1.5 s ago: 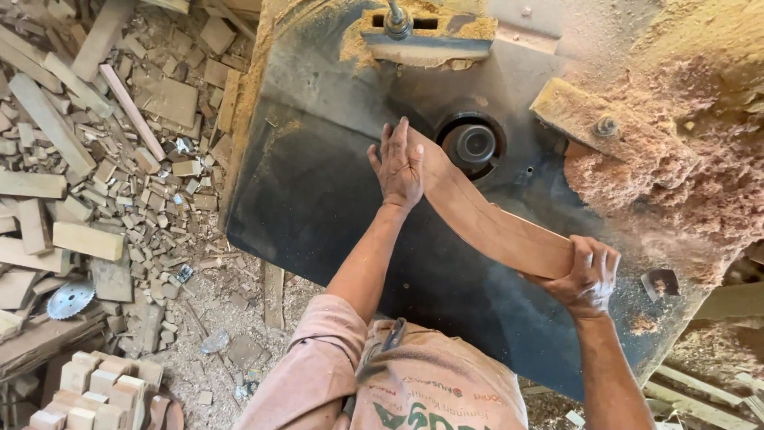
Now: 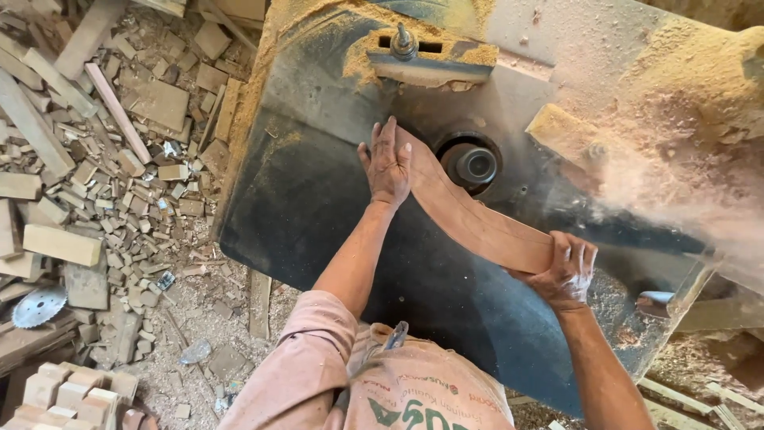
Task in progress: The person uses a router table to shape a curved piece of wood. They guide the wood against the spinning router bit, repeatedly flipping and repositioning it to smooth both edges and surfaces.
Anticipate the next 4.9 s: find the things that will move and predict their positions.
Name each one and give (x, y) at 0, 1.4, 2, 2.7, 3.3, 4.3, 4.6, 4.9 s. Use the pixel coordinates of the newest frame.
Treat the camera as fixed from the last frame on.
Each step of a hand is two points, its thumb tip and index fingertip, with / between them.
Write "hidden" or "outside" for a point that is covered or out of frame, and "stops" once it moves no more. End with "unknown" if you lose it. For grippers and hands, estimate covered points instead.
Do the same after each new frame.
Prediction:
curved wooden piece: (466, 223) (482, 253) (479, 246) (473, 234) (480, 254) (481, 242) (480, 237) (477, 233)
left hand: (408, 145)/(393, 119) (428, 177)/(414, 150) (424, 169)/(410, 143) (418, 155)/(403, 129) (424, 182)/(411, 157) (427, 168)/(411, 143) (425, 164)/(409, 139) (421, 158)/(406, 133)
right hand: (504, 270)/(551, 232) (527, 308)/(570, 269) (525, 300)/(568, 260) (522, 284)/(562, 243) (533, 307)/(571, 268) (533, 290)/(573, 254) (531, 286)/(571, 249) (530, 280)/(570, 242)

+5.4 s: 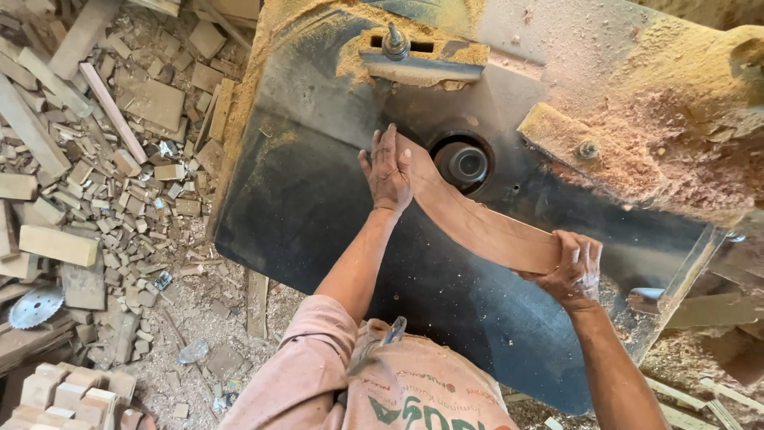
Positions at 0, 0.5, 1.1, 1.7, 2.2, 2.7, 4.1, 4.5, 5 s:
curved wooden piece: (464, 225) (460, 219) (455, 214) (450, 209) (445, 205) (464, 256) (469, 244) (468, 245) (472, 252)
left hand: (408, 150)/(393, 126) (403, 145)/(387, 122) (397, 139)/(382, 117) (390, 134)/(375, 111) (385, 129)/(371, 107) (407, 183)/(393, 159) (419, 163)/(404, 137) (416, 169)/(402, 142) (421, 175)/(407, 149)
right hand: (517, 267)/(556, 231) (513, 260)/(551, 226) (505, 258)/(545, 219) (501, 249)/(540, 214) (498, 246)/(535, 211) (513, 304)/(552, 268) (512, 293)/(556, 256) (520, 297)/(556, 259) (523, 303)/(562, 266)

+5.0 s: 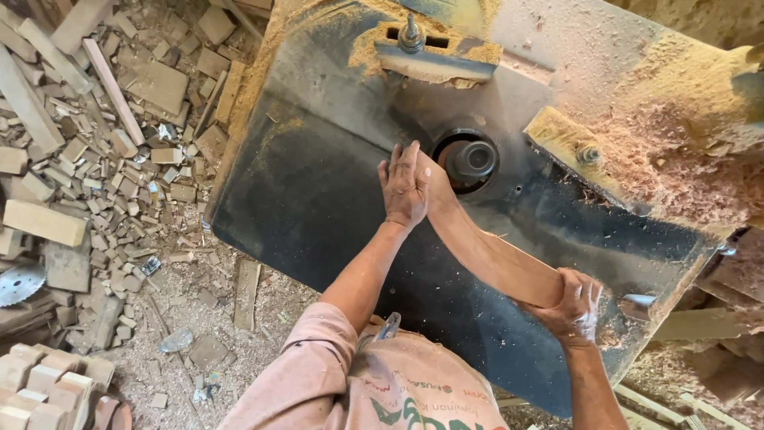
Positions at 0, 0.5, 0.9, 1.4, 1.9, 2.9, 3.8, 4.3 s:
curved wooden piece: (473, 250) (474, 244) (472, 242) (472, 237) (468, 231) (473, 248) (471, 242) (474, 250)
left hand: (428, 169)/(416, 143) (428, 165)/(416, 139) (427, 162)/(415, 135) (425, 155)/(413, 130) (421, 149)/(410, 123) (429, 167)/(417, 141) (425, 162)/(413, 135) (431, 171)/(418, 144)
right hand: (518, 303)/(560, 269) (518, 299)/(558, 264) (516, 294)/(559, 260) (514, 287)/(556, 253) (510, 280)/(553, 247) (518, 299)/(560, 266) (516, 295)/(558, 261) (521, 304)/(561, 270)

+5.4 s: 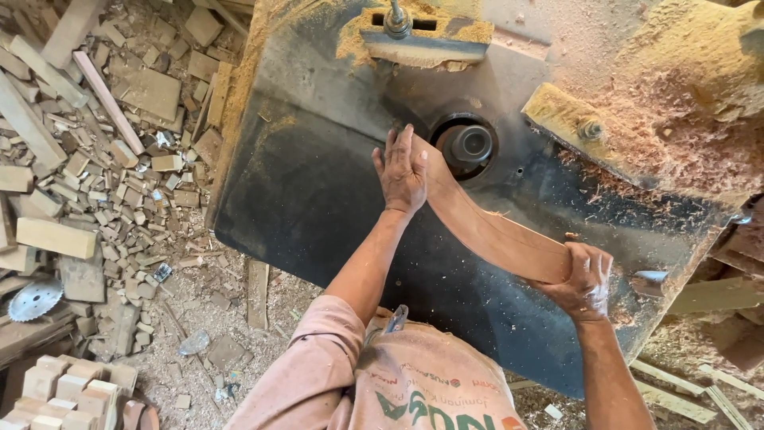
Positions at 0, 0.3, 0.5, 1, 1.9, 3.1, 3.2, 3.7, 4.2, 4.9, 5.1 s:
curved wooden piece: (475, 231) (474, 228) (473, 227) (473, 228) (476, 231) (476, 232) (476, 231) (476, 230) (474, 227) (440, 264) (438, 279)
left hand: (424, 153)/(410, 127) (423, 150)/(407, 124) (423, 148)/(408, 123) (421, 150)/(406, 124) (426, 153)/(411, 128) (427, 154)/(410, 128) (426, 154)/(410, 128) (425, 152)/(410, 126) (425, 148)/(409, 122) (362, 205)/(352, 185) (348, 257)/(327, 239)
right hand: (524, 282)/(565, 243) (523, 279)/(565, 241) (521, 277)/(565, 241) (523, 277)/(565, 241) (523, 281)/(566, 245) (525, 285)/(568, 246) (525, 285)/(568, 246) (525, 282)/(568, 244) (523, 277)/(567, 241) (501, 311)/(536, 255) (532, 306)/(568, 281)

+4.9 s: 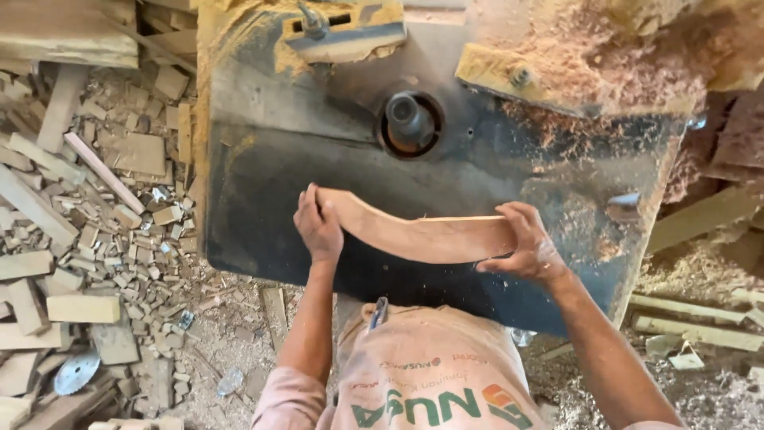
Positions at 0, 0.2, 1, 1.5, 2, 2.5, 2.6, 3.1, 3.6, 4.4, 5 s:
curved wooden piece: (413, 239) (414, 254) (417, 256) (408, 273) (391, 293) (370, 333) (371, 360) (366, 293) (396, 266) (346, 291) (340, 305)
small curved metal piece: (623, 207) (623, 207) (619, 216) (593, 169) (602, 170) stops
left hand: (326, 202)/(312, 185) (324, 252)/(299, 240) (447, 282)/(449, 241) (429, 312)/(436, 278) (386, 328)/(387, 298) (377, 372)/(389, 349) (362, 390)/(358, 376) (322, 301)/(334, 286) (338, 318)/(331, 302) (334, 287)/(355, 294) (324, 302)/(361, 291)
right hand: (478, 268)/(497, 207) (506, 256)/(534, 224) (598, 197)/(613, 188) (551, 184)/(593, 165) (447, 352)/(470, 296) (419, 402)/(453, 352) outside/(494, 367) (420, 353)/(430, 310) (446, 323)/(463, 278) (441, 278)/(457, 268) (398, 413)/(400, 359)

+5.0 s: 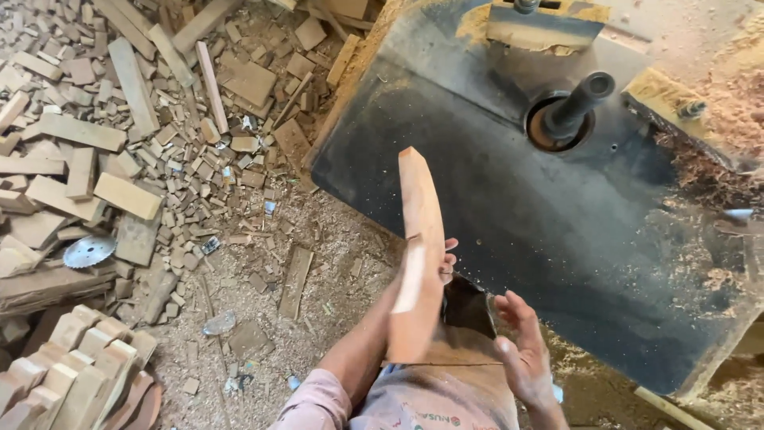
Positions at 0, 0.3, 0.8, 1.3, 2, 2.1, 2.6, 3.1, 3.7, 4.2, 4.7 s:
curved wooden piece: (424, 251) (477, 255) (529, 217) (543, 220) (553, 186) (554, 186) (553, 174) (553, 170) (549, 164) (545, 161) (541, 156)
left hand: (420, 236)/(456, 242) (443, 227)/(455, 235) (518, 245)/(501, 254) (499, 163)/(479, 143) (516, 116)/(504, 104) (516, 113)/(502, 103) (514, 104)/(500, 94) (513, 98)/(499, 90) (511, 93)/(497, 84) (504, 93)/(490, 84) (500, 90)/(484, 81)
right hand: (500, 336)/(508, 294) (509, 344)/(539, 293) (590, 285)/(623, 241) (582, 280)/(616, 246) (606, 245)/(633, 210) (606, 241)/(633, 206) (608, 231)/(635, 194) (603, 226)/(634, 189) (595, 219)/(629, 182) (599, 213)/(631, 176) (600, 208)/(627, 174)

